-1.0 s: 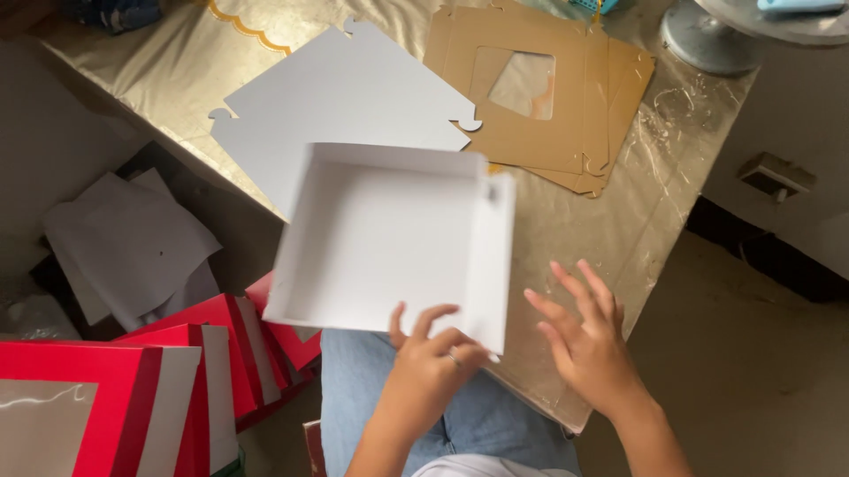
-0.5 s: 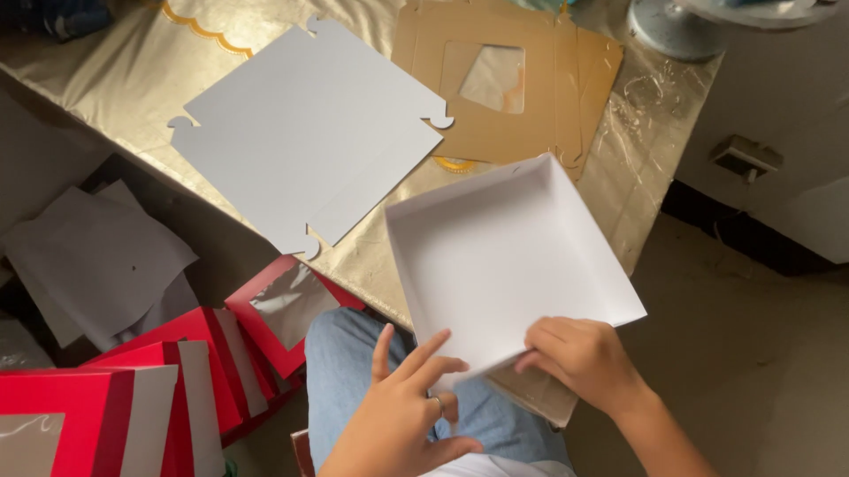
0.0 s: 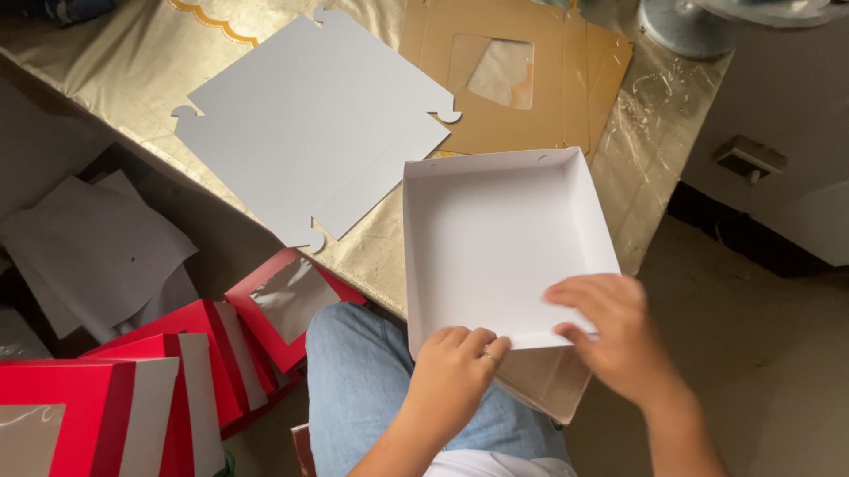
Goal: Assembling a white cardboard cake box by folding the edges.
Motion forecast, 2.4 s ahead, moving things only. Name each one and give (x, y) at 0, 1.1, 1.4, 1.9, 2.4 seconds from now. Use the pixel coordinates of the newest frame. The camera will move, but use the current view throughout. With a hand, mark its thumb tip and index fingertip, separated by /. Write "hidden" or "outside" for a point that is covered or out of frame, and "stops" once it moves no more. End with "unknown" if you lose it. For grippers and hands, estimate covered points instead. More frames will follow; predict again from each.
white cardboard box tray: (507, 252) (521, 240) (514, 221) (501, 223) (500, 222)
left hand: (485, 365)/(503, 338) (495, 325)/(494, 314) (488, 310)/(505, 288) (525, 319)/(514, 306) (527, 320)/(519, 295)
right hand: (551, 333)/(549, 304) (608, 383)/(613, 336) (590, 342)/(588, 333) (551, 343)/(563, 345) (540, 339)/(568, 329)

